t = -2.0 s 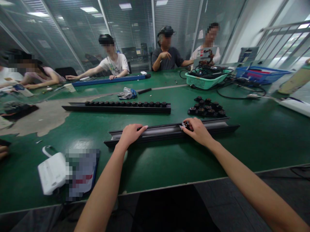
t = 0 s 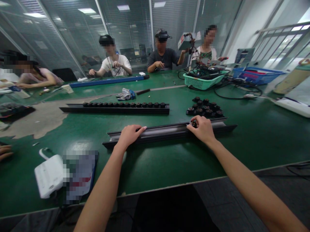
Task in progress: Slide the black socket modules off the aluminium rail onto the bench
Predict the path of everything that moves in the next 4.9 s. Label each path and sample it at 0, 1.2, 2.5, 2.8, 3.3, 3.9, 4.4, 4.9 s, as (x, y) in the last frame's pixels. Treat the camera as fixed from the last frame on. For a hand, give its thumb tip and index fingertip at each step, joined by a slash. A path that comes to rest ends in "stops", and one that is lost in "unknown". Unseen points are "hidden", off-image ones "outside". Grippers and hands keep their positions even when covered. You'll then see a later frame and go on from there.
black socket module: (194, 124) (198, 123) (202, 122) (203, 122) (206, 121) (210, 120) (217, 119) (227, 118)
right hand: (189, 125)/(191, 122) (192, 123)/(196, 122) (195, 121)/(199, 121) (197, 121)/(200, 121) (200, 121)/(203, 120) (203, 120)/(208, 120) (210, 119)/(215, 119) (220, 118)/(225, 118)

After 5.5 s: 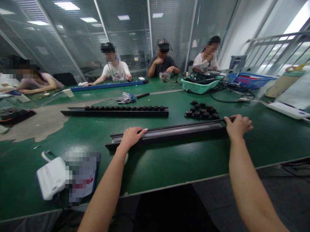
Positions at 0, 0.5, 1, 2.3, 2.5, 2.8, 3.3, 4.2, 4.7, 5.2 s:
short dark aluminium rail: (170, 135) (170, 135) (170, 135) (180, 137) (183, 126) (195, 120) (194, 127) (195, 131) (203, 130) (216, 123)
black socket module: (232, 119) (243, 119) hidden hidden hidden hidden hidden hidden hidden hidden
left hand: (147, 130)/(144, 134) (147, 129)/(145, 134) (147, 129)/(144, 134) (136, 123)/(136, 123) (137, 124)/(137, 125) (143, 128)/(141, 130) (144, 133)/(141, 136) stops
right hand: (227, 118)/(230, 119) (236, 116)/(242, 116) unknown

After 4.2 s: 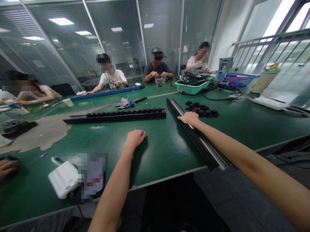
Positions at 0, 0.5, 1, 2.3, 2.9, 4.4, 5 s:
short dark aluminium rail: (190, 126) (197, 124) (208, 117) (211, 108) stops
long aluminium rail with sockets: (116, 117) (116, 117) (116, 117) (116, 117) (116, 117) (143, 132) (136, 135)
black socket module: (160, 110) (160, 110) (160, 110) (160, 110) (160, 110) (208, 127) (205, 122)
left hand: (145, 133)/(142, 137) (145, 133)/(142, 138) (145, 133)/(142, 137) (145, 133)/(143, 138) (145, 133)/(143, 138) (139, 126)/(138, 124) (143, 128)/(136, 126)
right hand: (178, 117)/(187, 116) (184, 118)/(192, 116) (195, 115)/(206, 110) (193, 111)/(200, 105) (161, 117)/(163, 109) (208, 136)/(202, 125) (205, 129)/(200, 118)

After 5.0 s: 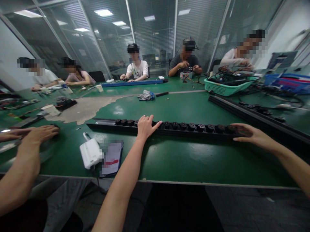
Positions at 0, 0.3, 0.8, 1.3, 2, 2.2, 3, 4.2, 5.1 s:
long aluminium rail with sockets: (153, 128) (150, 127) stops
black socket module: (238, 131) (231, 123) (219, 118) (219, 118) (220, 121) (222, 121) (222, 121) (221, 121) (226, 121)
left hand: (161, 122)/(154, 119) (161, 121)/(152, 121) (159, 121)/(150, 123) (155, 118)/(150, 122) (161, 119)/(158, 118) (167, 122)/(163, 118) (167, 123)/(162, 121) stops
right hand: (235, 139)/(231, 125) (227, 131)/(225, 119) (218, 123)/(219, 117) (228, 116)/(222, 121) (226, 117)/(224, 116) (219, 119)/(219, 116) (218, 121)/(219, 119) (217, 121)/(222, 121) (222, 121)/(227, 121)

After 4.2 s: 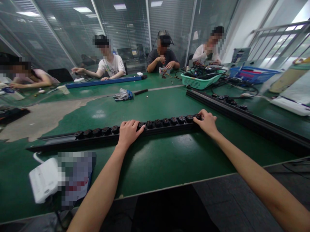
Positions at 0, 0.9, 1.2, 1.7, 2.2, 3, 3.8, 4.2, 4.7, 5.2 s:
black socket module: (198, 117) (202, 117) (203, 117) (208, 115) (217, 115) (226, 116) stops
right hand: (194, 118)/(198, 117) (198, 117)/(203, 116) (199, 117)/(204, 116) (203, 115)/(208, 115) (211, 115)/(217, 114) (220, 114)/(231, 114) (193, 119)/(195, 120) (189, 120)/(191, 119) (186, 119)/(190, 119) (186, 119)/(191, 118)

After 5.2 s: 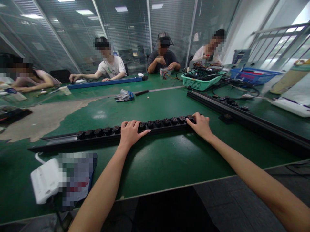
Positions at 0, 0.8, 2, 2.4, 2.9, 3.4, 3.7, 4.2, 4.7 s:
black socket module: (190, 119) (190, 119) (191, 118) (192, 118) (194, 118) (197, 117) (198, 117) (199, 117) (201, 117)
right hand: (187, 119)/(191, 119) (188, 119)/(191, 119) (189, 118)/(193, 119) (190, 118)/(193, 119) (192, 118)/(194, 119) (193, 118)/(196, 118) (194, 117)/(197, 118) (196, 117)/(199, 118) (197, 117)/(200, 117)

